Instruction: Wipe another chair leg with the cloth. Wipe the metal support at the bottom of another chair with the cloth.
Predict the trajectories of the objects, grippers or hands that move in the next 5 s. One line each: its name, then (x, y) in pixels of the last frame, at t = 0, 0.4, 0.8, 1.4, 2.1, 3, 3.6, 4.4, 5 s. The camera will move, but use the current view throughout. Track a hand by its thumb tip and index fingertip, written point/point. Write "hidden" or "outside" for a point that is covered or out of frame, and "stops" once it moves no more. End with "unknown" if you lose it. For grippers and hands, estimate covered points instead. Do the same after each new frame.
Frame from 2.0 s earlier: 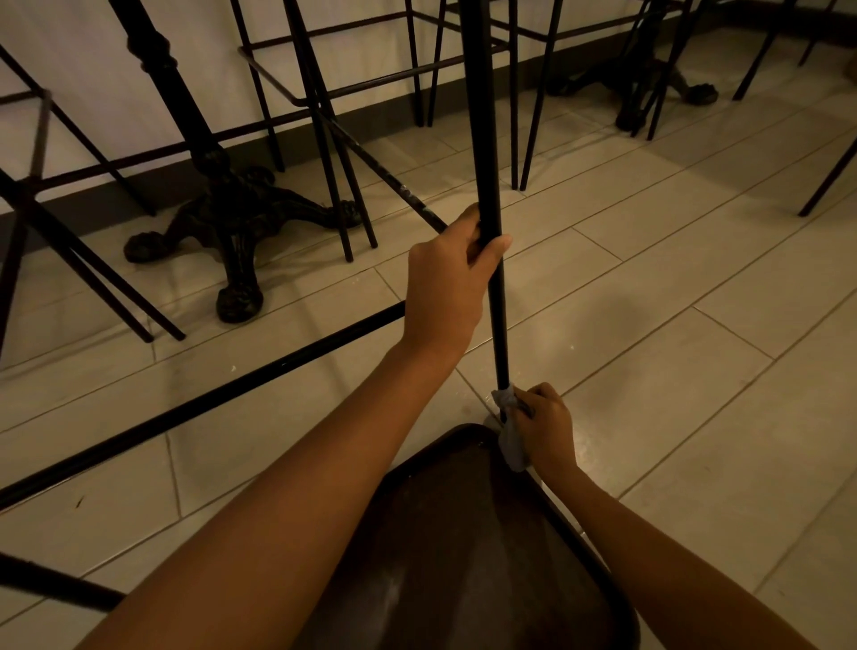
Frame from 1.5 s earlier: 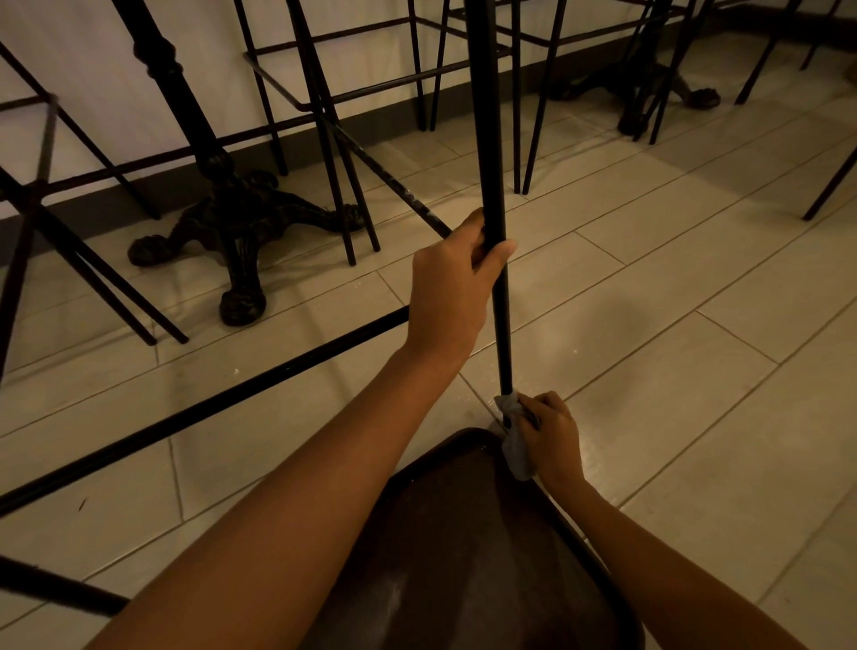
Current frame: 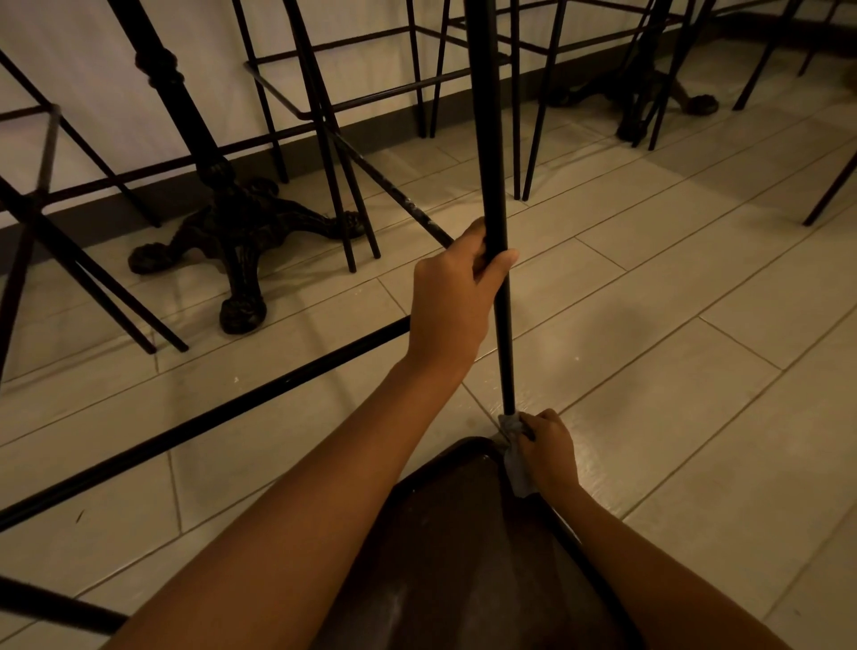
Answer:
gray cleaning cloth: (516, 453) (516, 447) (531, 407) (563, 430) outside outside outside (454, 137) (396, 105)
left hand: (510, 247)/(496, 217) (511, 248)/(498, 223) (507, 262)/(486, 214) (515, 364)/(503, 385) outside outside outside (456, 116)/(404, 118) (418, 211)/(396, 208)
right hand: (516, 428)/(512, 422) (523, 420)/(513, 415) (541, 378)/(539, 362) (622, 375)/(602, 362) outside outside outside (461, 117)/(428, 110) (400, 86)/(374, 72)

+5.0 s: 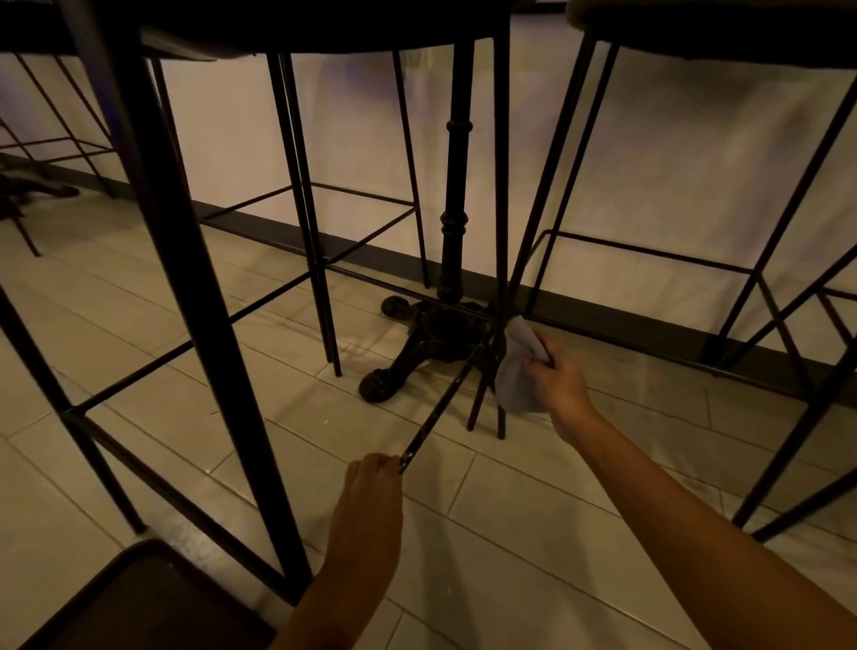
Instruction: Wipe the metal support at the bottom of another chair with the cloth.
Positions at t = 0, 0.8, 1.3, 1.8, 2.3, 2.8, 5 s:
gray cleaning cloth: (518, 367) (469, 356) (479, 343) (466, 354) (459, 367) (463, 374) hidden
right hand: (532, 357)/(523, 330) (467, 353)/(462, 344) (490, 340)/(480, 330) (478, 356)/(464, 343) (471, 367)/(454, 353) (474, 368)/(455, 355) unknown

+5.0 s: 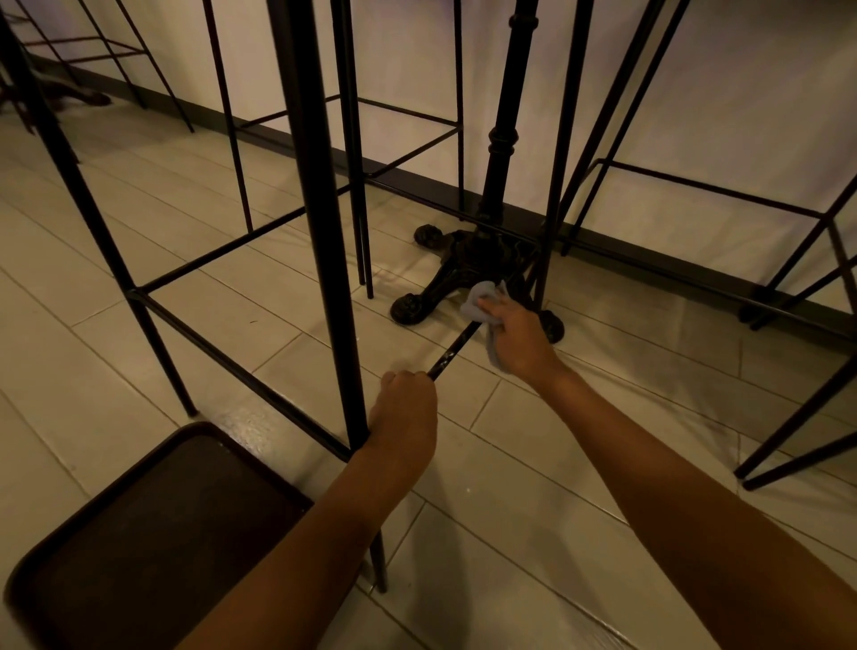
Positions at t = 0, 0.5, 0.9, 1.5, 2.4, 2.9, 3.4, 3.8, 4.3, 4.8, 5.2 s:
gray cleaning cloth: hidden (478, 318) (466, 339) (456, 356) (437, 372) (429, 369) (437, 372) (413, 390) (419, 386) (413, 390) (402, 408)

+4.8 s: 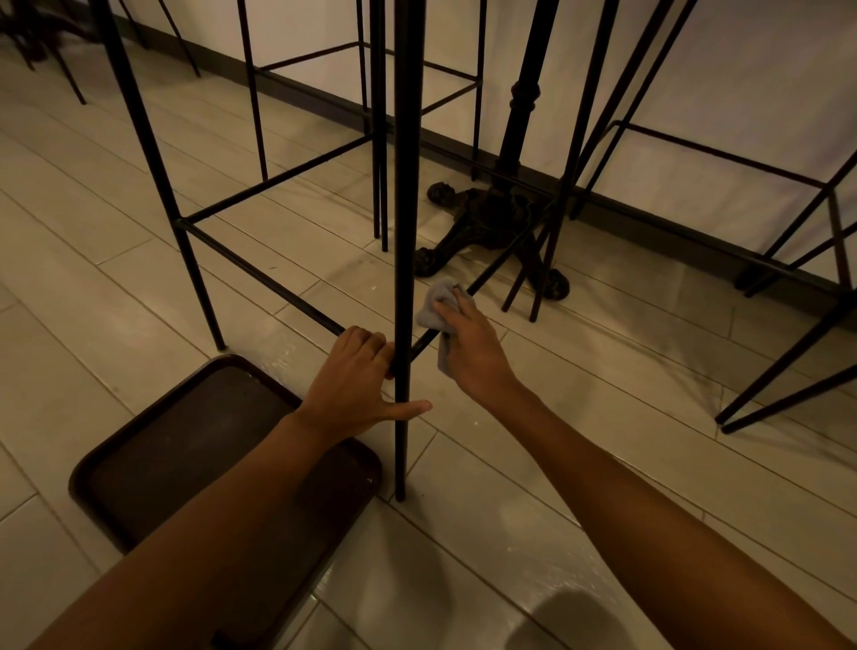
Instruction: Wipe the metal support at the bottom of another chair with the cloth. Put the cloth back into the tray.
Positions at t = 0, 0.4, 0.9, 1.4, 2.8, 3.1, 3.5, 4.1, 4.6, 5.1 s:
gray cleaning cloth: (441, 316) (431, 329) (428, 333) (427, 329) (425, 390) (430, 419) (370, 488) (259, 409) (213, 413) (237, 445)
left hand: (434, 397)/(387, 376) (434, 397)/(387, 376) (435, 406)/(392, 368) (424, 420)/(385, 369) (421, 416)/(395, 353) (412, 415)/(399, 338) (340, 431)/(343, 409) (250, 401)/(266, 398) (214, 399)/(225, 389) (219, 440)/(224, 411)
right hand: (451, 336)/(436, 297) (441, 342)/(422, 308) (432, 355)/(415, 315) (435, 350)/(417, 309) (423, 365)/(406, 340) (447, 389)/(440, 362) (398, 463)/(389, 447) (290, 378)/(282, 372) (242, 400)/(242, 391) (261, 446)/(274, 432)

